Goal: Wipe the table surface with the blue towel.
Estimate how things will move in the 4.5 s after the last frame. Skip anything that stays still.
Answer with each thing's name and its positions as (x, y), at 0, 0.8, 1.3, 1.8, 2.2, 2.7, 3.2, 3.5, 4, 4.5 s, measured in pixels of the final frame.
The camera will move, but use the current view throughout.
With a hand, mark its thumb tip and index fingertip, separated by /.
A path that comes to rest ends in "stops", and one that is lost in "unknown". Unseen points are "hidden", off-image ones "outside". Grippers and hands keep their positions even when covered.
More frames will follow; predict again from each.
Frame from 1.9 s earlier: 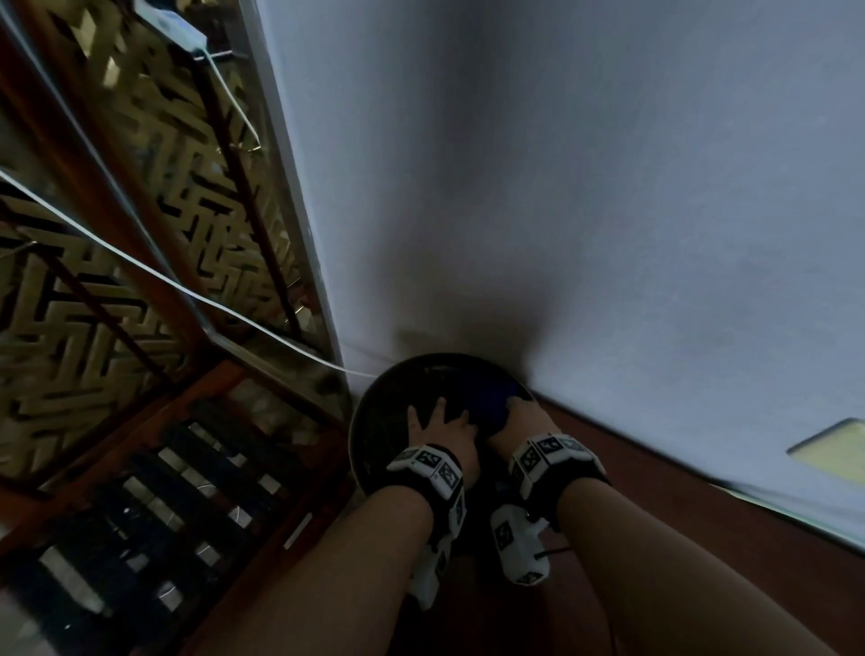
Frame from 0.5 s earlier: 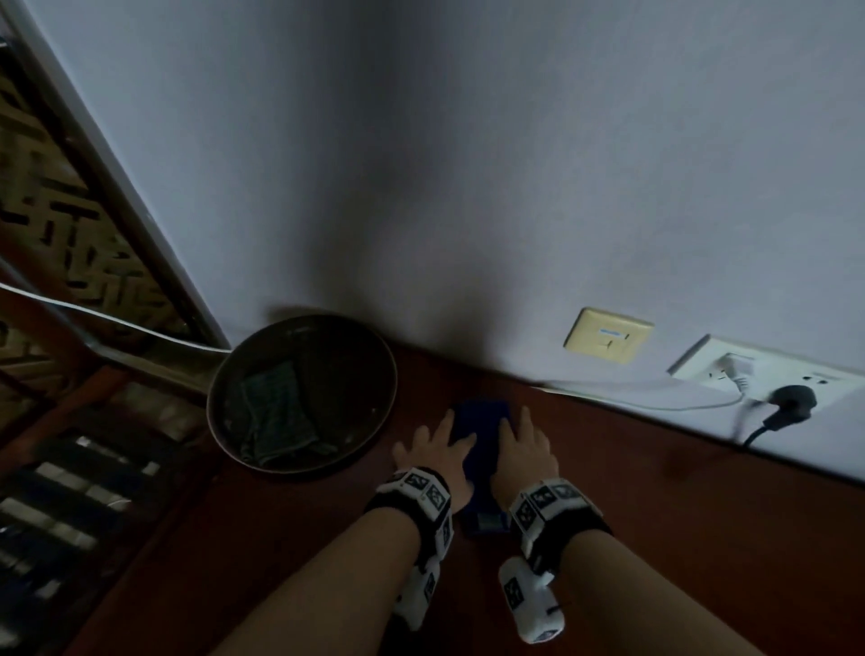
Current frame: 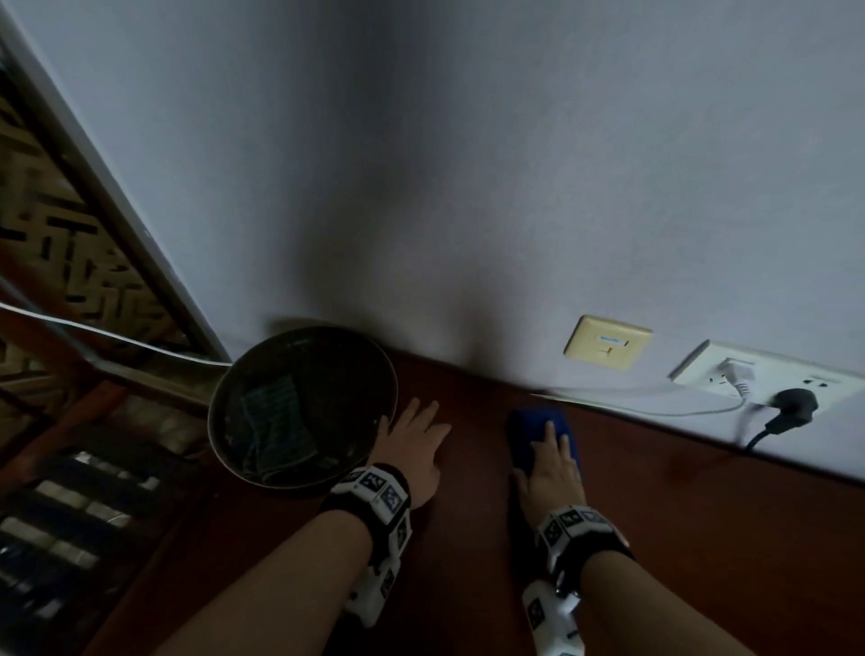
blue towel: (543, 441) (475, 470) (527, 410) (448, 450) (486, 423) (455, 408) (423, 488) (390, 525) (462, 530) (387, 560)
left hand: (432, 461)/(450, 419) (424, 472)/(451, 428) (363, 479)/(378, 424) (284, 552)/(212, 501) (273, 584)/(222, 510) (276, 581)/(230, 499) (274, 586)/(228, 501) (275, 583)/(228, 501) (229, 620)/(219, 518) (194, 599)/(199, 526)
right hand: (514, 465)/(531, 433) (468, 489)/(425, 472) (473, 431)/(495, 394) (418, 485)/(402, 446) (499, 426)/(475, 396) (408, 435)/(420, 393) (359, 516)/(379, 461) (327, 563)/(339, 501) (449, 570)/(468, 506) (332, 559)/(388, 523)

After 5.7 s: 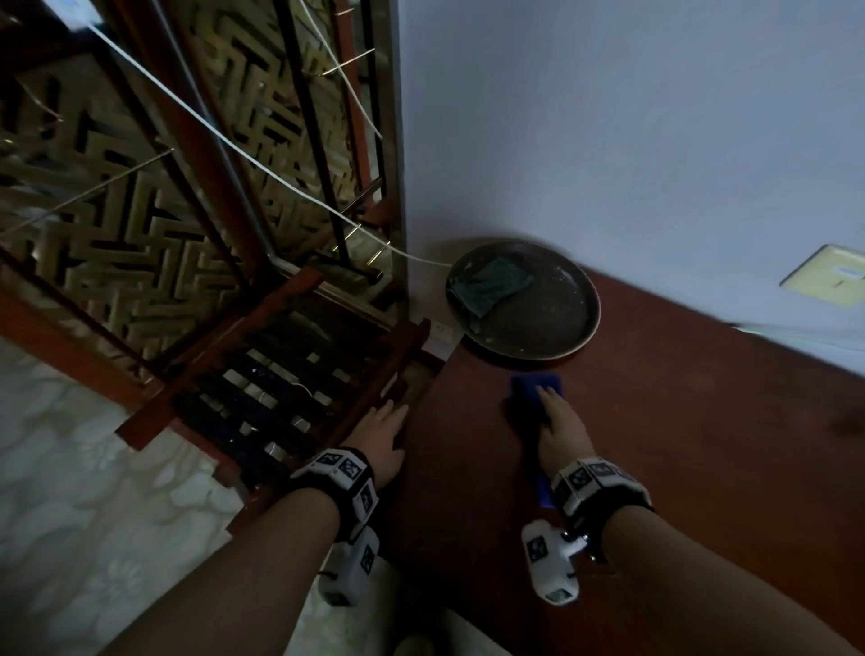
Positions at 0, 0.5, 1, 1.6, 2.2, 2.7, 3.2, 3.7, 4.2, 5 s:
blue towel: (537, 417) (484, 393) (446, 464) (587, 452) (588, 415) (520, 504) (719, 419) (750, 400) (802, 371) (772, 408)
left hand: (403, 447)/(403, 398) (369, 426)/(376, 389) (384, 432)/(389, 398) (438, 475)/(454, 433) (452, 432)/(462, 394) (478, 428)/(490, 397) (565, 417)/(583, 388) (627, 389)/(642, 359) (641, 388)/(647, 362) (636, 388)/(641, 361)
right hand: (538, 423)/(533, 391) (438, 396)/(470, 368) (417, 501)/(388, 459) (610, 460)/(583, 424) (563, 435)/(569, 397) (548, 512)/(497, 506) (690, 424)/(721, 400) (777, 407)/(747, 381) (763, 366)/(800, 361) (796, 415)/(762, 383)

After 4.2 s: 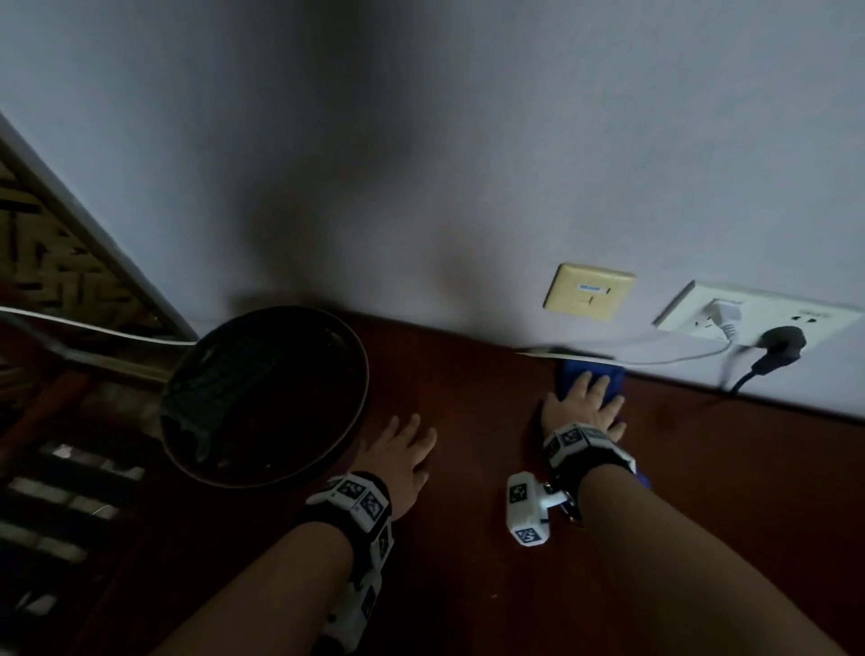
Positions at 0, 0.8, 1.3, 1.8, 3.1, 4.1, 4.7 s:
blue towel: (592, 391) (557, 457) (525, 434) (467, 607) outside outside outside
left hand: (424, 468)/(434, 427) (416, 473)/(426, 428) (409, 472)/(423, 428) (395, 582)/(418, 496) outside/(359, 594) outside outside
right hand: (555, 395)/(592, 377) (582, 458)/(543, 430) (506, 470)/(504, 418) (503, 631)/(438, 615) outside outside/(366, 650) outside

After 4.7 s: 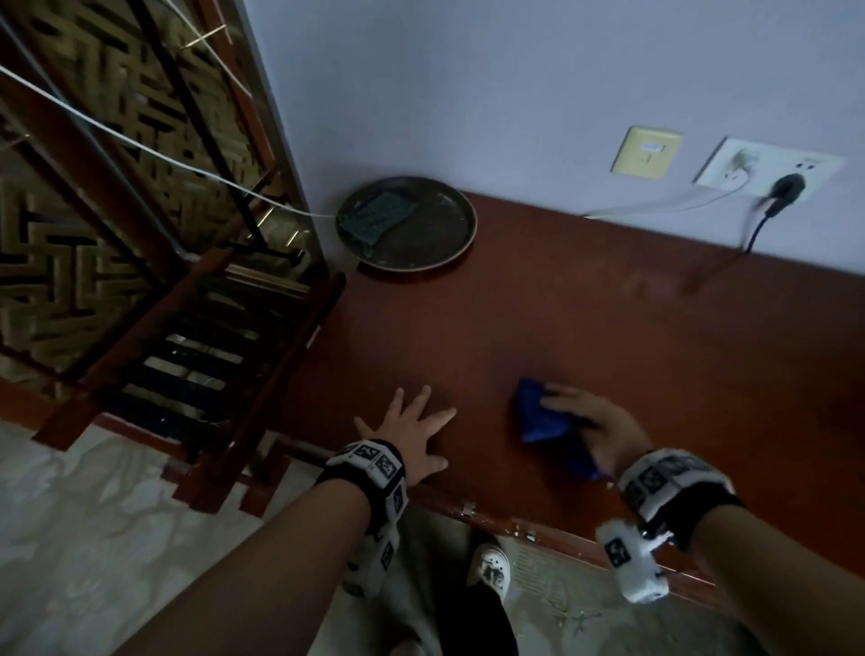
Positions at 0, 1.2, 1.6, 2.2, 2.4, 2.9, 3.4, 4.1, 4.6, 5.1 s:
blue towel: (551, 423) (705, 442) (616, 403) (745, 320) (758, 297) (630, 269) (706, 247) (659, 313) (791, 280) (694, 349)
left hand: (446, 464)/(456, 412) (525, 423)/(538, 390) (550, 383)/(564, 356) (611, 345)/(603, 301) (610, 339)/(597, 292) (608, 340)/(596, 295) (579, 327)/(562, 276) (587, 327)/(579, 266) (595, 341)/(581, 286) (601, 337)/(602, 287)
right hand: (593, 435)/(540, 403) (724, 470)/(716, 417) (601, 432)/(592, 391) (746, 344)/(734, 312) (736, 306)/(750, 291) (636, 284)/(613, 261) (696, 267)/(702, 246) (679, 312)/(655, 312) (760, 293)/(788, 275) (710, 366)/(679, 344)

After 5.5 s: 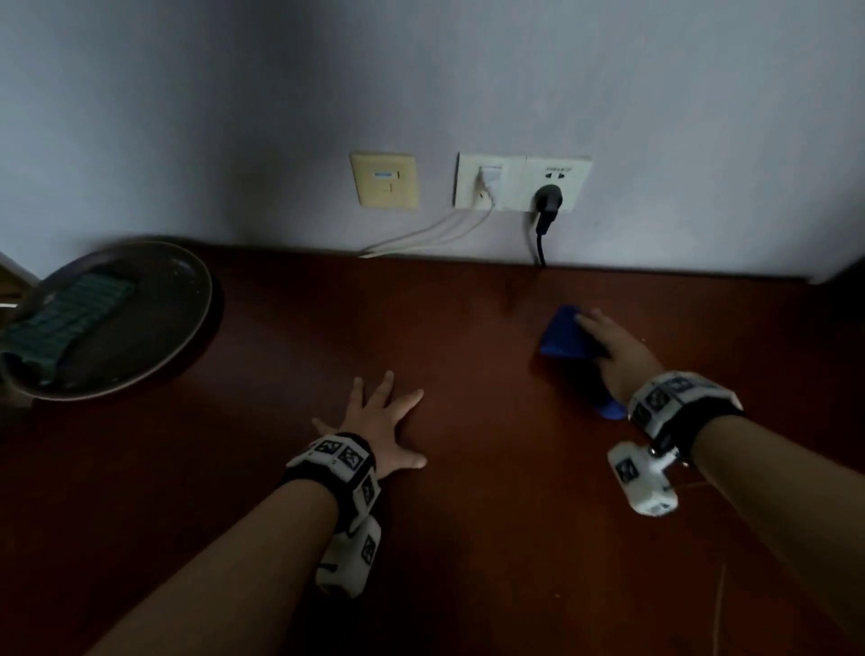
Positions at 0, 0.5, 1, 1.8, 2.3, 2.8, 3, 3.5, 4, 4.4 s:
blue towel: (577, 352) (513, 381) (509, 574) (476, 540) (609, 651) (588, 639) (448, 630) outside (614, 620) outside
left hand: (424, 466)/(424, 394) (423, 466)/(424, 393) (411, 578)/(425, 466) (385, 590)/(378, 494) (400, 645)/(403, 556) (359, 647)/(359, 564) (313, 645)/(317, 569) outside/(351, 579) (467, 631)/(471, 557) (563, 600)/(563, 541)
right hand: (604, 356)/(581, 321) (494, 417)/(493, 370) (546, 585)/(491, 561) (472, 569)/(456, 511) outside/(590, 613) (549, 652)/(588, 604) (407, 655)/(428, 586) outside (566, 651)/(584, 587) outside/(589, 655)

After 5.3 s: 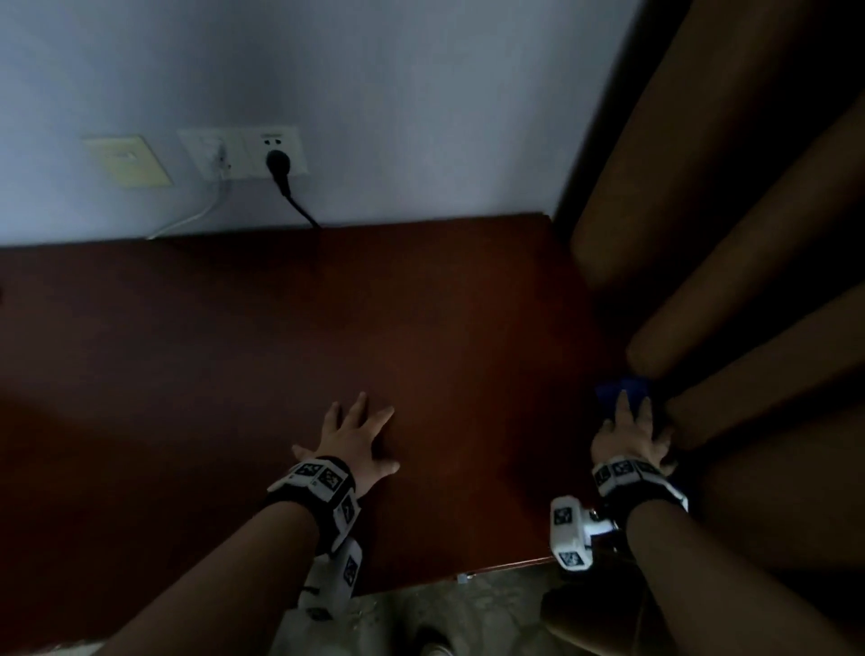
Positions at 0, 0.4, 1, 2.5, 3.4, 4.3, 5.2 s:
blue towel: (626, 403) (532, 380) (590, 372) (419, 318) (537, 281) (314, 364) (474, 224)
left hand: (399, 467)/(395, 409) (398, 468)/(398, 408) (383, 470)/(362, 404) (343, 412)/(329, 357) (328, 371)/(303, 317) (278, 318)/(288, 297) (352, 277)/(351, 257)
right hand: (608, 426)/(624, 394) (532, 402)/(522, 366) (559, 389)/(585, 363) (408, 336)/(414, 307) (512, 304)/(535, 281) (331, 363)/(295, 371) (485, 242)/(474, 218)

